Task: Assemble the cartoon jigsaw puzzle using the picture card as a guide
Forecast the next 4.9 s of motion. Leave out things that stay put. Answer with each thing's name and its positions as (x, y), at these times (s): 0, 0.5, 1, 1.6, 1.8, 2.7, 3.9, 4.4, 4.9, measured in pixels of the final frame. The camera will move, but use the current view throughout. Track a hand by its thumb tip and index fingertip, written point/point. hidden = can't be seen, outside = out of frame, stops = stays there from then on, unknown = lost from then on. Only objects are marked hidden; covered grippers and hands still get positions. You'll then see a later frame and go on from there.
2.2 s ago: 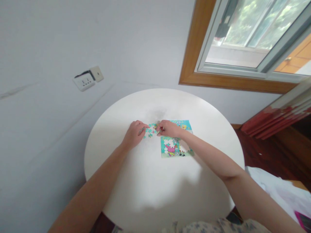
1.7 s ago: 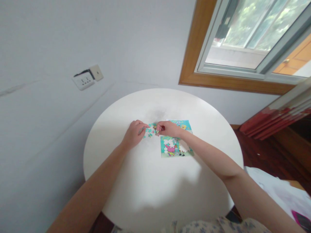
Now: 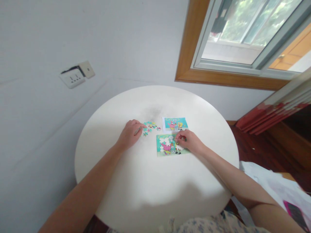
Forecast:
yellow and teal puzzle piece: (154, 124) (154, 124) (154, 124) (154, 124) (154, 124) (153, 123) (170, 126) (180, 137) (180, 139)
right hand: (177, 140)/(177, 141) (180, 139)/(178, 141) (179, 143)/(178, 143) (180, 142)/(178, 143) (181, 136)/(178, 137) (154, 125)/(154, 122) (170, 124)/(171, 124) (184, 138)/(177, 139) (182, 143)/(177, 140)

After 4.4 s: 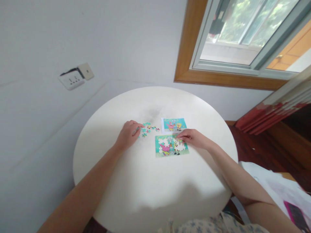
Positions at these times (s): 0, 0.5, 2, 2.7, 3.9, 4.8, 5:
left hand: (140, 129)/(144, 127) (140, 129)/(144, 127) (140, 129)/(144, 128) (139, 128)/(143, 127) (128, 124)/(133, 118) (131, 124)/(135, 120) (132, 124)/(136, 121)
right hand: (182, 139)/(176, 140) (181, 144)/(176, 140) (183, 140)/(180, 142) (184, 141)/(180, 144) (164, 133)/(159, 136) (147, 136)/(146, 135) (147, 136)/(145, 134)

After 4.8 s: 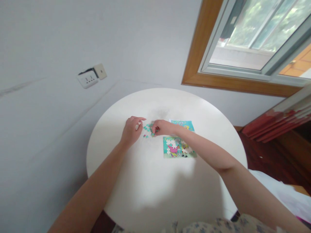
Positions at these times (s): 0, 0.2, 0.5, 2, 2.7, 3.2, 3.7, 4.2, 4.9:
teal patterned puzzle piece: (153, 135) (154, 133) (174, 134) (191, 143) (194, 143) (195, 144) (193, 143) (193, 143) (190, 146)
right hand: (155, 136)/(154, 135) (156, 135)/(153, 134) (177, 136)/(173, 136) (195, 145)/(190, 145) (194, 145)/(194, 144) (194, 145)/(194, 142) (195, 144)/(192, 141) (196, 145)/(194, 142) (192, 149)/(190, 148)

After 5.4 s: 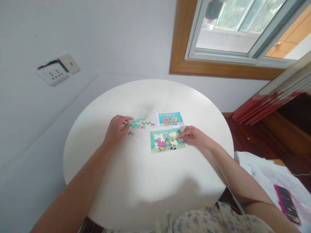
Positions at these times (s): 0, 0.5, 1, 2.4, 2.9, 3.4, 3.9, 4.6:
left hand: (129, 123)/(133, 120) (129, 123)/(133, 120) (129, 123)/(133, 120) (124, 121)/(130, 119) (121, 122)/(128, 118) (125, 126)/(128, 121) (127, 127)/(129, 124) (126, 124)/(129, 122)
right hand: (181, 140)/(178, 139) (182, 140)/(179, 140) (183, 139)/(181, 141) (150, 118)/(147, 120) (147, 120)/(143, 121) (144, 121)/(140, 121) (148, 121)/(142, 124) (146, 129)/(143, 129)

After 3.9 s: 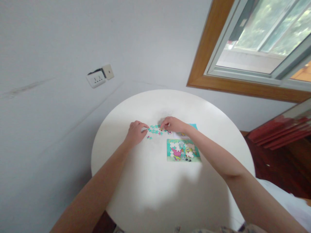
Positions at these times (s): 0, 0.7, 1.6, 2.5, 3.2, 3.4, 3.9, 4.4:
pink and teal puzzle piece: (160, 133) (160, 132) (176, 146) (180, 145) (179, 149) (179, 149) (179, 146) (179, 145)
left hand: (146, 130)/(148, 128) (146, 128)/(149, 126) (172, 148)/(173, 147) (173, 150)/(171, 151) (174, 151)/(172, 150) (174, 151)/(172, 150) (172, 144)/(170, 146) (178, 144)/(176, 144)
right hand: (166, 128)/(160, 130) (163, 135)/(161, 134) (177, 149)/(178, 149) (183, 147)/(181, 149) (182, 151)/(179, 153) (181, 151)/(179, 154) (183, 147)/(180, 149) (184, 146)/(181, 147)

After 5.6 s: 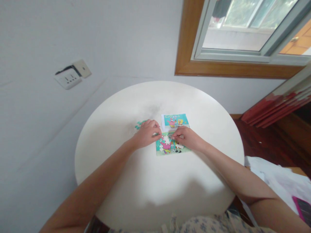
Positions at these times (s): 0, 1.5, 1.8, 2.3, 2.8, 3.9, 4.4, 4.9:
pink and teal puzzle piece: (171, 138) (165, 138) (168, 137) (168, 136) (165, 134) stops
right hand: (174, 138)/(171, 140) (169, 139)/(164, 140) (171, 137)/(168, 140) (172, 137)/(169, 139) (170, 135)/(169, 138) stops

